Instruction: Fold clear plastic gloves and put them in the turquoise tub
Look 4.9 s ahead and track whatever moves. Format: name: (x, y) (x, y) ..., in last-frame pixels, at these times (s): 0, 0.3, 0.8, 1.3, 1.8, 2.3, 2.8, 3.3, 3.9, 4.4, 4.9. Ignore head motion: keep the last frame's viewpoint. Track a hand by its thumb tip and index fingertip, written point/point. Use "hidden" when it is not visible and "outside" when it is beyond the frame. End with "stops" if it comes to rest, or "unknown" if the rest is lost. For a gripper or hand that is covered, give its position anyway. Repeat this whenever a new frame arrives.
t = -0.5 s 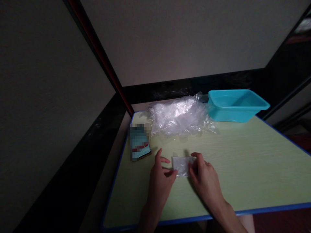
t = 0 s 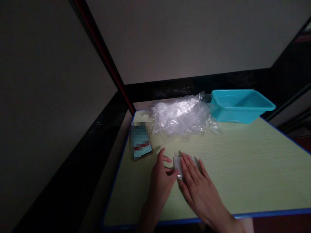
left hand: (176, 170)/(165, 150) (176, 170)/(167, 150) (172, 169)/(169, 152) (177, 183)/(182, 163) (177, 182)/(180, 162) (182, 182)/(184, 159) (197, 191)/(186, 160) unknown
right hand: (181, 180)/(179, 160) (180, 179)/(180, 160) (182, 180)/(181, 159) (182, 181)/(180, 160) (183, 180)/(181, 160) (187, 180)/(184, 159) (188, 183)/(181, 161) (189, 180)/(182, 161) (188, 180)/(182, 161) (186, 179)/(184, 160) (189, 178)/(186, 157)

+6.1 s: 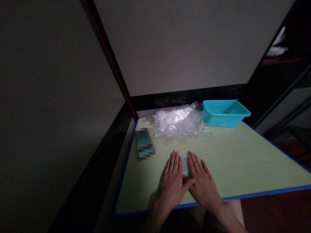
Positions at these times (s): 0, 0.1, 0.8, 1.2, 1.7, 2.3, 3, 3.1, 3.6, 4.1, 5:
left hand: (193, 180)/(181, 157) (193, 180)/(182, 157) (193, 182)/(184, 158) (197, 186)/(183, 158) (198, 187)/(183, 159) (191, 179)/(184, 157) (189, 176)/(188, 156) (190, 176)/(188, 156) (190, 175)/(188, 156) (187, 176)/(185, 157) (188, 174)/(184, 158)
right hand: (186, 174)/(188, 156) (186, 174)/(188, 156) (186, 175)/(180, 158) (185, 175)/(180, 160) (187, 174)/(180, 160) (191, 177)/(187, 159) (175, 178)/(175, 158) (175, 177)/(175, 158) (176, 176)/(177, 157) (181, 176)/(183, 157) (179, 183)/(183, 158)

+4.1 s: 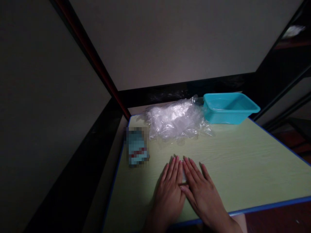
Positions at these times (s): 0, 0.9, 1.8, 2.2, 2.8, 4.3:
folded clear plastic glove: (184, 172) (182, 172) (183, 171) (183, 170) (181, 169) (196, 181)
left hand: (186, 185)/(184, 163) (188, 183)/(182, 164) (174, 184)/(181, 173) (175, 185)/(181, 176) (175, 184)/(181, 174) (190, 184)/(184, 191)
right hand: (179, 186)/(181, 163) (177, 194)/(181, 164) (199, 184)/(194, 181) (193, 179)/(191, 183) (190, 175)/(186, 177) (197, 174)/(194, 169)

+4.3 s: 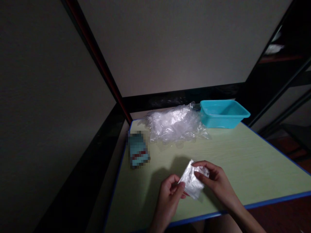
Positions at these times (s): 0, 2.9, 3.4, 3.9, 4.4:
folded clear plastic glove: (193, 179) (261, 116) (231, 120) (225, 129) (223, 134)
turquoise plastic tub: (223, 114) (226, 112) (236, 121) stops
left hand: (189, 181)/(183, 189) (214, 125)/(214, 131) (219, 134)/(221, 141) (222, 136)/(222, 145) (222, 135)/(223, 144)
right hand: (194, 173)/(192, 168) (263, 119)/(257, 109) (236, 118)/(225, 113) (231, 124)/(227, 128) (229, 139)/(226, 135)

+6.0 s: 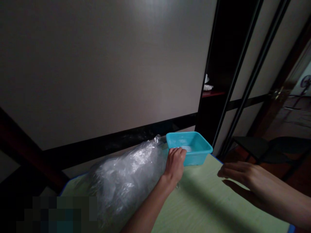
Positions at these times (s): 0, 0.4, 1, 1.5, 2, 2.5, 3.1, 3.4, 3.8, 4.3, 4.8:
unfolded clear plastic glove: hidden hidden hidden hidden (131, 180) (138, 194) (145, 232) outside outside outside outside
left hand: (190, 158)/(189, 150) (182, 168)/(187, 161) outside outside (162, 231)/(163, 229) (139, 204)/(141, 195) (133, 203)/(141, 196) (142, 210)/(151, 204) (139, 216)/(149, 197) (136, 208)/(144, 197) outside/(148, 229)

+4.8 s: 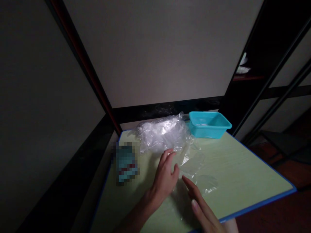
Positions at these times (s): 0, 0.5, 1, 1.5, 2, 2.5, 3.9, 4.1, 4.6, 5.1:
unfolded clear plastic glove: (185, 174) (182, 175) (172, 178) (174, 181) stops
left hand: (176, 166)/(177, 154) (187, 204)/(191, 182) (169, 209)/(179, 187) (220, 226)/(202, 184) (185, 229)/(178, 188) (167, 213)/(179, 195) (170, 211)/(181, 194) (172, 214)/(181, 195) (185, 222)/(179, 184) (213, 202)/(194, 172)
right hand: (191, 204)/(188, 179) (197, 217)/(197, 186) (208, 214)/(195, 188) (210, 213)/(198, 192) (211, 213)/(196, 189) (215, 219)/(208, 190) (196, 200)/(198, 172) (197, 201)/(200, 172) (196, 200)/(199, 172) (202, 198)/(200, 174)

